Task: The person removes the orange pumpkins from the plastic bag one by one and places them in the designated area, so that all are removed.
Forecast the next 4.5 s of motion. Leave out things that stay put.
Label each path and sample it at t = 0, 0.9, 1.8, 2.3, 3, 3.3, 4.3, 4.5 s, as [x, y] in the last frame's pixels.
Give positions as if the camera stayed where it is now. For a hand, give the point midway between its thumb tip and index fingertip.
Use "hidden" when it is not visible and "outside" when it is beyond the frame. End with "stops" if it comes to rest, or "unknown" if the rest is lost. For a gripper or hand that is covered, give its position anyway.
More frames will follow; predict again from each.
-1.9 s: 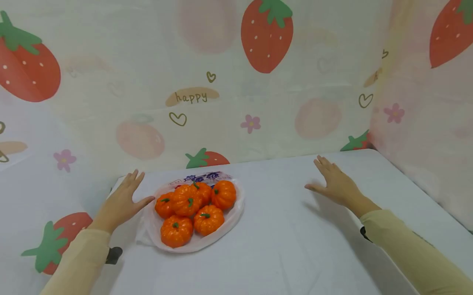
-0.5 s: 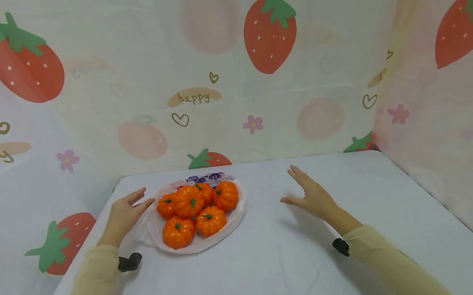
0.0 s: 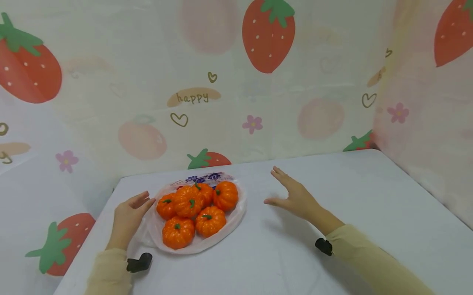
small orange pumpkin: [225, 196] [225, 196] [225, 196] [223, 196] [226, 191] [242, 184] [276, 180] [278, 181]
right hand: [263, 183] [238, 185] [223, 189] [219, 191] [223, 187] [238, 180] [271, 176] [274, 176]

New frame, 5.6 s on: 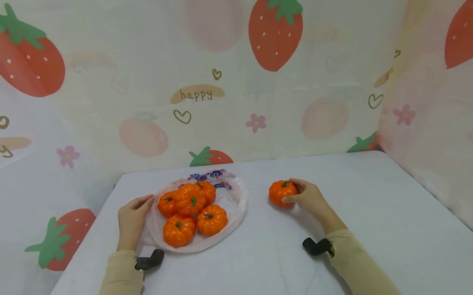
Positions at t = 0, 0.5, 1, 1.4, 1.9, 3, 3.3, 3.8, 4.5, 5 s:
small orange pumpkin: [190, 200] [190, 200] [190, 200] [190, 200] [190, 200] [190, 200] [190, 200] [190, 199] [191, 200] [212, 190]
right hand: [279, 185] [282, 188] [286, 182] [275, 178] [247, 185] [201, 190] [196, 192] [191, 193] [191, 193] [212, 185]

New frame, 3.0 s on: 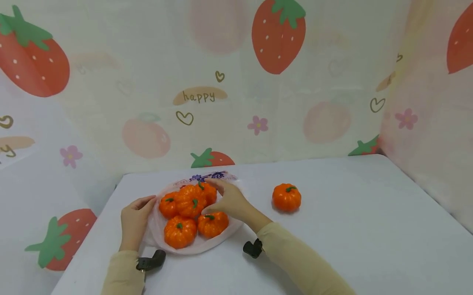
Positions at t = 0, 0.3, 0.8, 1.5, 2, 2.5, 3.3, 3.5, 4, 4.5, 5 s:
small orange pumpkin: [191, 202] [191, 202] [191, 201] [192, 201] [214, 192] [241, 189] [275, 187] [283, 185] [311, 181] [325, 183] [330, 187]
right hand: [202, 191] [197, 193] [192, 194] [192, 194] [213, 187] [238, 185] [271, 183] [279, 181] [304, 177] [315, 177] [321, 181]

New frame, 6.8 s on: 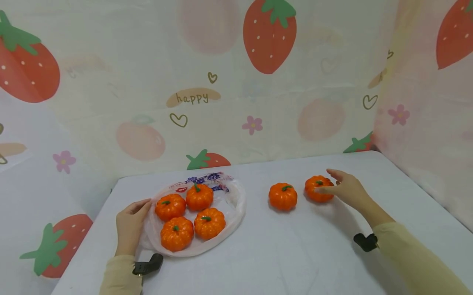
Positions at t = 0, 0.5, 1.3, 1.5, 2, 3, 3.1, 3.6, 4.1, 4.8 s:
small orange pumpkin: [209, 224] [209, 224] [209, 224] [209, 224] [209, 224] [209, 223] [209, 223] [209, 221] [219, 210] [252, 213]
right hand: [312, 177] [293, 182] [242, 192] [232, 195] [214, 201] [206, 213] [207, 213] [208, 212] [218, 201] [249, 205]

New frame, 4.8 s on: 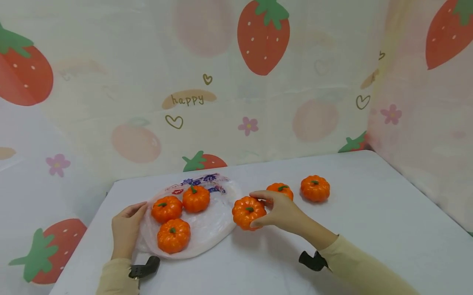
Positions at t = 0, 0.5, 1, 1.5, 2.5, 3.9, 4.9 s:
small orange pumpkin: [249, 213] [282, 210] [312, 207] [340, 202] [352, 184] [350, 186] [349, 186]
right hand: [246, 205] [277, 203] [305, 200] [330, 193] [344, 176] [343, 178] [300, 180]

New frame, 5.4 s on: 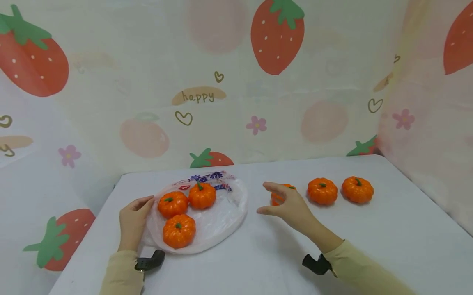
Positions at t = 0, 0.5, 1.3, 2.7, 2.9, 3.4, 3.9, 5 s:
small orange pumpkin: [179, 231] [179, 231] [179, 232] [186, 226] [197, 225] [229, 220] [251, 219] [290, 232]
right hand: [255, 193] [217, 202] [184, 218] [187, 215] [198, 214] [228, 210] [248, 209] [284, 221]

